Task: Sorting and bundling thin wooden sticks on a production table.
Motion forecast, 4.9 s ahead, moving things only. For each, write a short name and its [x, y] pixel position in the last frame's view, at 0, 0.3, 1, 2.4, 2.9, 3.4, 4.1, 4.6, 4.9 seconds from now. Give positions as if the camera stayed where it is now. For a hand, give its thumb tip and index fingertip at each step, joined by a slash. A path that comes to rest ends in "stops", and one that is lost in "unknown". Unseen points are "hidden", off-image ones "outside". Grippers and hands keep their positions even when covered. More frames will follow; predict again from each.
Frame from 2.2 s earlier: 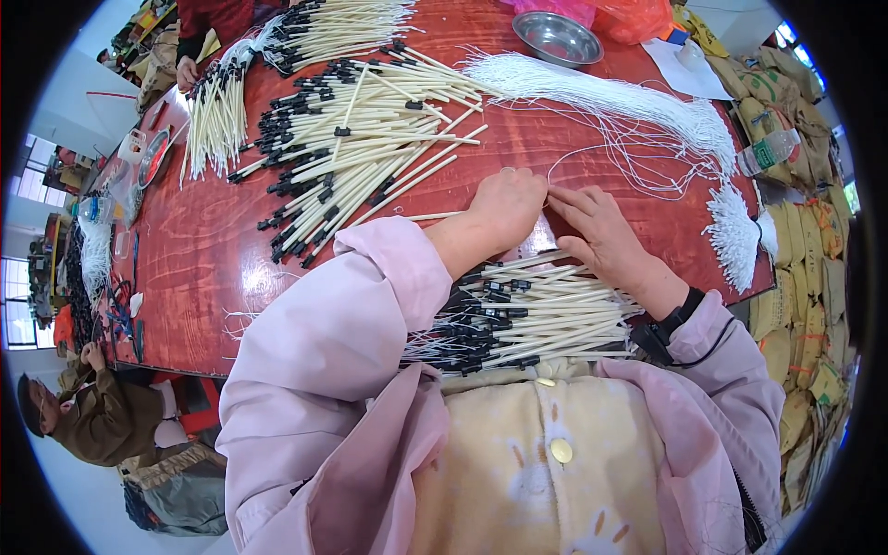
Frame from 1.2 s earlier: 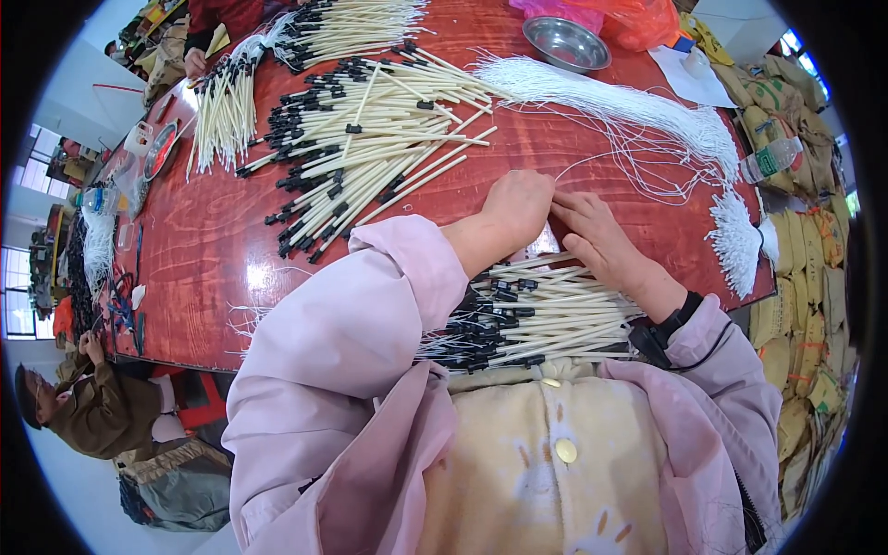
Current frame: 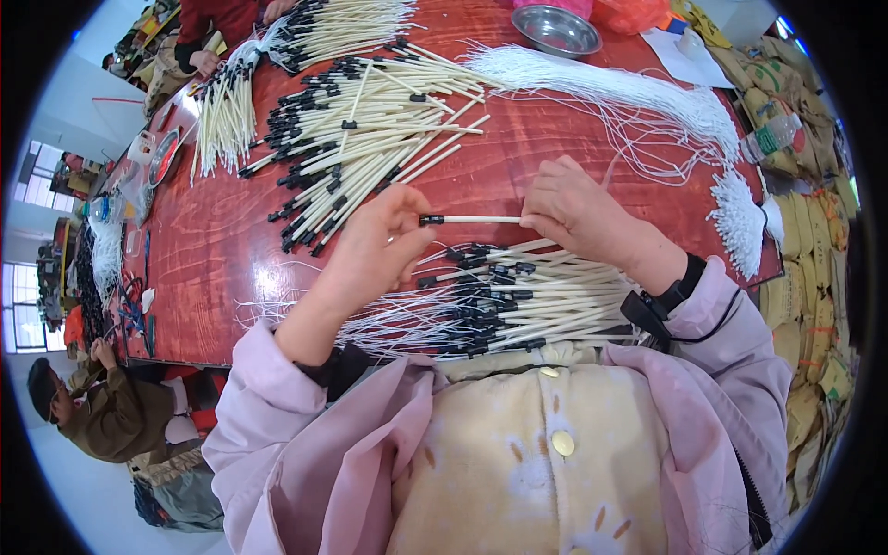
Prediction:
cream stick with black tip: [495, 219] [529, 260] [543, 248] stops
cream stick with black tip: hidden hidden hidden hidden hidden [384, 195] [322, 245] [319, 261] [322, 259]
thin white string: [590, 197] [396, 251] [392, 273] hidden hidden hidden hidden hidden hidden
thin white string: hidden hidden hidden [577, 189] [560, 192] [544, 196] [544, 196] [535, 199] [536, 201]
left hand: [433, 238]/[430, 225] [264, 261]/[266, 261] [280, 256]/[274, 246] [515, 173]/[511, 164] [436, 205]/[426, 197] [425, 172]/[421, 166] [356, 230]/[357, 224] [348, 247]/[348, 239] [351, 246]/[352, 238]
right hand: [529, 224]/[540, 220] [584, 269]/[596, 266] [598, 177]/[601, 136] [608, 207]/[598, 195] [605, 213]/[594, 193] [606, 210]/[596, 194] [597, 205]/[588, 195] stops

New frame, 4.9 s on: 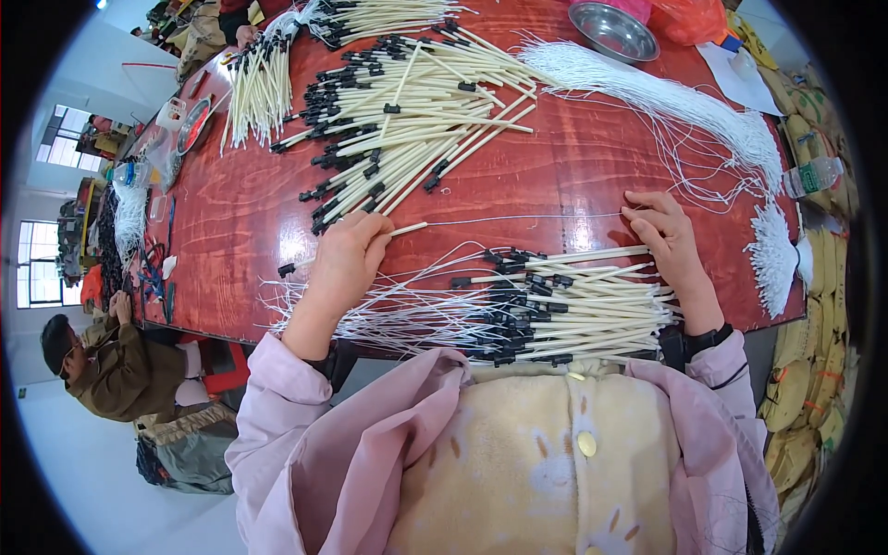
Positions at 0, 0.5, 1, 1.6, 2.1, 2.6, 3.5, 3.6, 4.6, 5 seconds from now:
cream stick with black tip: [352, 248] [465, 216] [498, 212] [511, 214] [511, 215] [514, 216] [512, 215] [511, 214] [519, 207] [516, 208]
left hand: [383, 236]/[385, 228] [496, 212]/[499, 206] [434, 170]/[433, 164] [486, 220]/[498, 212] [488, 222]/[499, 214] [494, 223]/[506, 211] [494, 220]/[506, 207] [493, 219]/[506, 206] [498, 210]/[506, 199] [498, 210]/[505, 201]
right hand: [636, 222]/[627, 211] [608, 242]/[601, 208] [597, 222]/[594, 178] [588, 220]/[597, 181] [590, 223]/[600, 206] [595, 213]/[596, 197] [605, 226]/[600, 194] [603, 225]/[599, 194] [599, 223]/[602, 224] [601, 221]/[605, 220]

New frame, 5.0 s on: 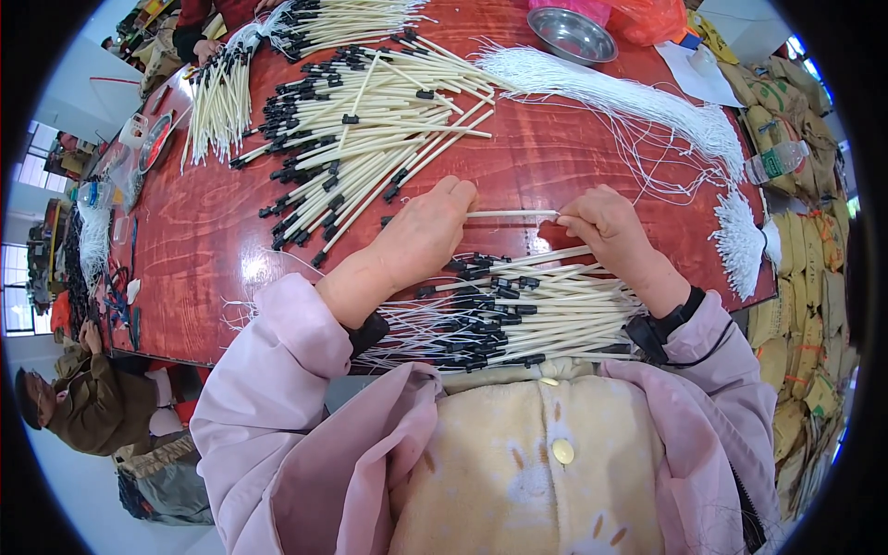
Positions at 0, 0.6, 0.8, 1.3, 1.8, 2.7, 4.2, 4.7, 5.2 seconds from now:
cream stick with black tip: [477, 214] [476, 210] [476, 212] [477, 216] [483, 209] [481, 211] [549, 258] hidden hidden
thin white string: [558, 214] [558, 214] [557, 219] [556, 229] [555, 227] [378, 211] hidden hidden hidden
thin white string: hidden hidden hidden hidden hidden hidden [585, 184] [596, 203] [582, 202]
left hand: [460, 217]/[466, 207] [458, 213]/[468, 201] [457, 214]/[468, 203] [455, 222]/[470, 206] [479, 220]/[493, 204] [360, 217]/[372, 222] [509, 187]/[507, 172] [586, 199]/[587, 192] [449, 200]/[439, 204]
right hand: [564, 222]/[568, 220] [564, 220]/[566, 221] [563, 225]/[564, 225] [561, 233]/[561, 227] [558, 233]/[560, 228] [577, 228]/[582, 224] [611, 227]/[608, 192] [613, 247]/[615, 215] [624, 241]/[625, 207]

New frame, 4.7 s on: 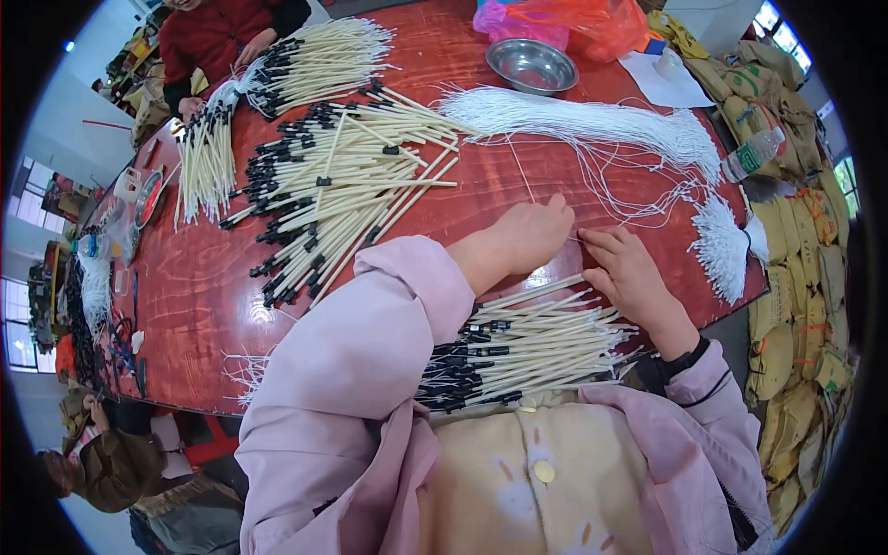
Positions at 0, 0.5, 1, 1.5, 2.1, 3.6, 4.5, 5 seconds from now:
cream stick with black tip: hidden hidden hidden [411, 207] [400, 210] [313, 320] [452, 260] [456, 257]
thin white string: [566, 234] [549, 238] [536, 241] [533, 242] [533, 242] [531, 240] [545, 240] [513, 243]
left hand: [556, 233]/[557, 224] [419, 252]/[411, 256] [397, 275]/[380, 283] [358, 208]/[360, 199] [364, 227]/[372, 215] [353, 293]/[356, 287] [422, 218]/[418, 216] [395, 268]/[381, 258]
right hand: [586, 276]/[586, 244] [598, 269]/[596, 234] [598, 258]/[597, 224] [599, 255]/[598, 226] [594, 253]/[590, 227] [595, 250]/[588, 226] [564, 238]/[555, 201] [518, 247]/[516, 238]

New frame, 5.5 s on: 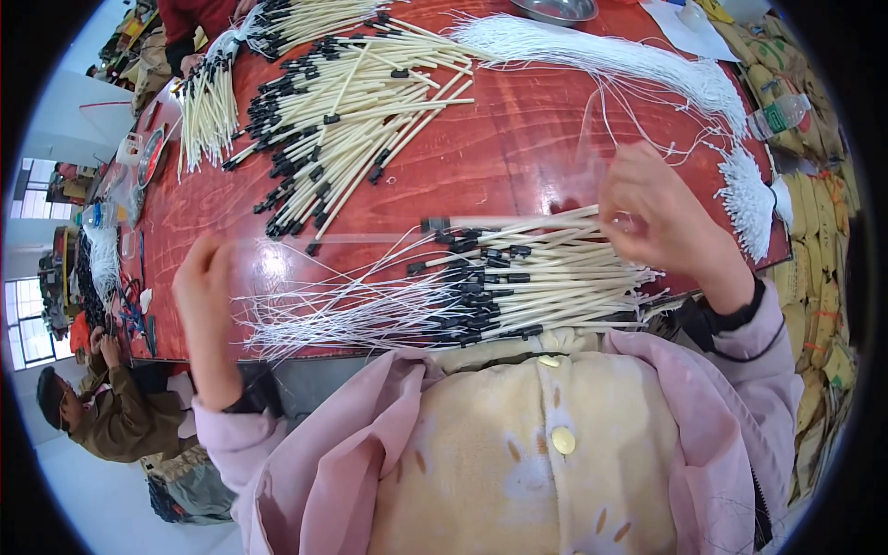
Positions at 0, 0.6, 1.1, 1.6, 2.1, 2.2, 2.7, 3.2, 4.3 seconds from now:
cream stick with black tip: [516, 222] [541, 231] hidden hidden hidden hidden hidden hidden hidden
thin white string: [375, 239] [381, 264] hidden hidden hidden hidden hidden hidden hidden
thin white string: hidden [519, 75] [520, 70] [570, 147] [610, 154] [616, 122] [582, 138] [547, 151] [549, 170]
left hand: [229, 255]/[228, 257] [342, 197]/[334, 188] [496, 94]/[491, 91] [541, 193]/[533, 188] [558, 144]/[557, 159] [504, 126]/[503, 142] [423, 192]/[411, 199] [416, 190]/[410, 198] [447, 101]/[443, 97]
right hand: [609, 225]/[618, 221] [607, 198]/[599, 164] [600, 197]/[589, 157] [567, 193]/[555, 161] [647, 163]/[637, 186] [688, 126]/[671, 146] [676, 138]/[675, 106] [573, 192]/[565, 145] [589, 193]/[581, 158]

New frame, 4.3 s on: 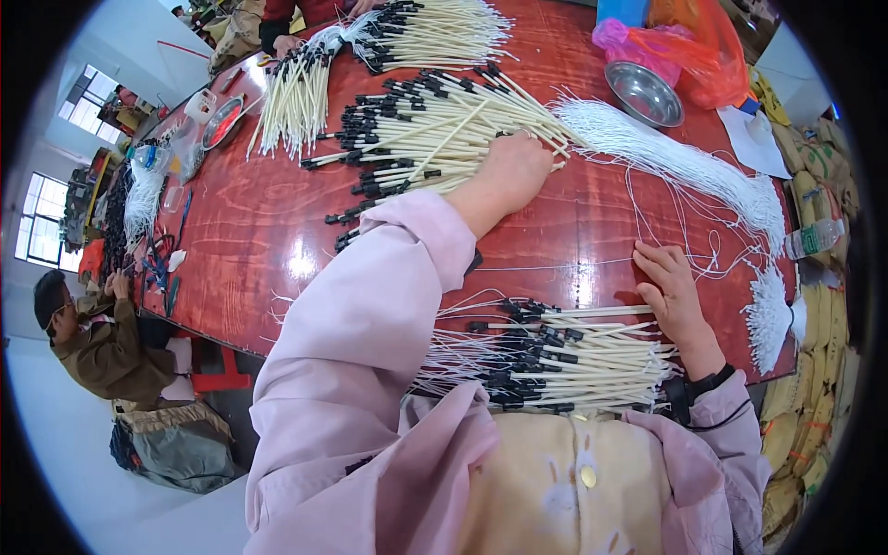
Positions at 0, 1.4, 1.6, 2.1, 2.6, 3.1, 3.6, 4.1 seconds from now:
cream stick with black tip: [511, 187] [373, 279] [375, 279] [511, 252] [527, 249] [564, 276] [588, 315] hidden
thin white string: [610, 261] [597, 258] [598, 259] [591, 248] [599, 251] [456, 244] [423, 309] hidden
left hand: [538, 171]/[535, 166] [414, 278]/[422, 263] [417, 278]/[426, 262] [560, 264]/[568, 260] [448, 247]/[434, 247] [315, 204]/[313, 207] [265, 296]/[260, 285] [592, 267]/[603, 258]
right hand: [639, 290]/[640, 256] [641, 279]/[639, 255] [641, 279]/[639, 255] [605, 295]/[602, 253] [592, 271]/[589, 243] [637, 285]/[640, 285] [652, 351]/[654, 333] [635, 310]/[631, 289]

